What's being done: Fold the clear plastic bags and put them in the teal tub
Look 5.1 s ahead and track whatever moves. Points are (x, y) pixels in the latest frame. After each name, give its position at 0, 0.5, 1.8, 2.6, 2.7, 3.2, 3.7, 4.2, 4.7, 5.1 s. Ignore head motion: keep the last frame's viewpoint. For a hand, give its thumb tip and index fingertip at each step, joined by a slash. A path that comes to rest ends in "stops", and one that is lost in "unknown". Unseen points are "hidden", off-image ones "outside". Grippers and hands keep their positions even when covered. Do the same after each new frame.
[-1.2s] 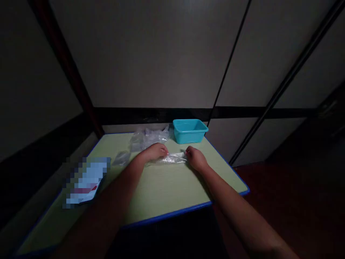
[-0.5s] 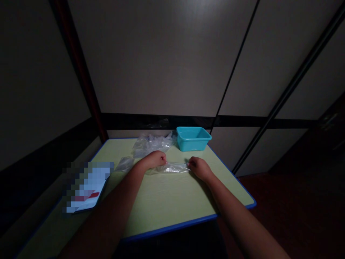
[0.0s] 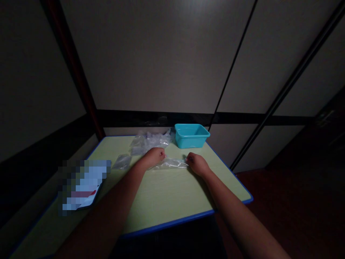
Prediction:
left hand: (165, 156)/(163, 159) (164, 158)/(161, 160) (163, 158)/(160, 160) (164, 158)/(161, 160) (164, 158)/(161, 160) (164, 159)/(161, 159) (164, 159)/(161, 159) (164, 159)/(161, 160) (164, 160)/(162, 159) (170, 149)/(169, 148)
right hand: (187, 159)/(187, 160) (188, 159)/(188, 160) (191, 158)/(190, 156) (193, 157)/(192, 157) (194, 156)/(194, 156) (176, 170)/(175, 155) (181, 166)/(186, 155) (186, 159)/(185, 151) (180, 167)/(180, 155) (178, 169)/(180, 155)

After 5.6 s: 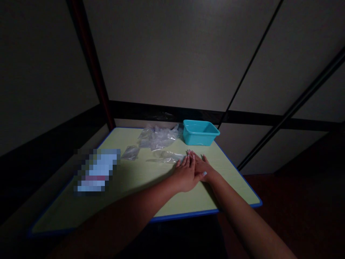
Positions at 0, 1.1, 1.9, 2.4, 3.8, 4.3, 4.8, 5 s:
left hand: (205, 173)/(195, 157) (193, 165)/(185, 155) (157, 162)/(157, 163) (153, 164)/(153, 162) (149, 161)/(147, 160) (149, 155)/(149, 157) (153, 159)/(153, 158) (151, 159)/(151, 159)

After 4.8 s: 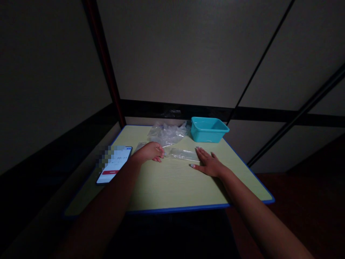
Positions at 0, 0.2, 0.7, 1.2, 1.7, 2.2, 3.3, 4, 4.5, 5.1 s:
left hand: (163, 155)/(163, 153) (161, 154)/(161, 155) (162, 148)/(161, 149) (166, 149)/(162, 148) (165, 145)/(164, 145) (201, 173)/(200, 154) (194, 167)/(190, 154) (175, 157)/(168, 146) (170, 146)/(165, 145) (168, 145)/(165, 144)

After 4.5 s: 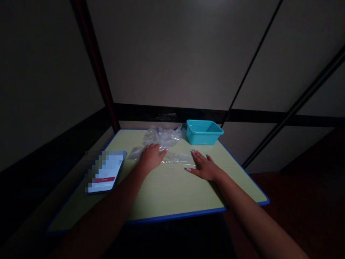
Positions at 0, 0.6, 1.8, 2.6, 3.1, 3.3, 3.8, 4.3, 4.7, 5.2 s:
clear plastic bag: (178, 158) (179, 158) (187, 158) (188, 159) (187, 159) (187, 159) (187, 160) (186, 160) (181, 158) (179, 159)
left hand: (165, 150)/(160, 149) (163, 149)/(160, 148) (188, 169)/(192, 156) (188, 171)/(193, 162) (187, 171)/(193, 165) unknown
right hand: (188, 170)/(192, 151) (199, 153)/(197, 147) (208, 153)/(211, 147) unknown

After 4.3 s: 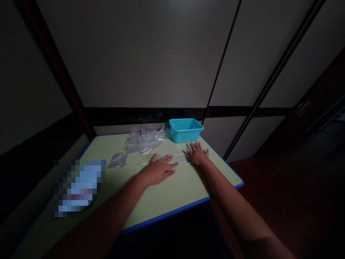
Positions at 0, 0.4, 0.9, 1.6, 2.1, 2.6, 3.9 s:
clear plastic bag: (172, 159) (166, 158) (165, 160) (163, 160) (164, 160) (170, 159) (170, 160)
left hand: (174, 171)/(179, 165) (172, 167)/(173, 155) (151, 151)/(148, 144) (147, 151)/(143, 143) (143, 148)/(139, 142) (164, 169)/(168, 164) (165, 166)/(166, 155)
right hand: (187, 149)/(190, 143) (177, 162)/(174, 151) (179, 157)/(177, 148) (185, 150)/(183, 148) (194, 149)/(192, 148) (188, 151)/(189, 151) (188, 150)/(189, 153)

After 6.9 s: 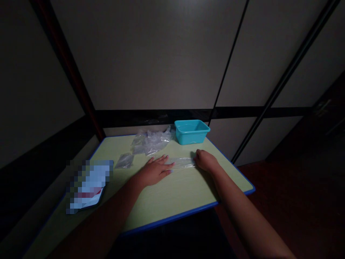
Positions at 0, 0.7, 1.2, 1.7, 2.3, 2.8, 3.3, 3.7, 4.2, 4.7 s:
right hand: (195, 158)/(197, 157) (199, 156)/(199, 156) (194, 156)/(194, 148) stops

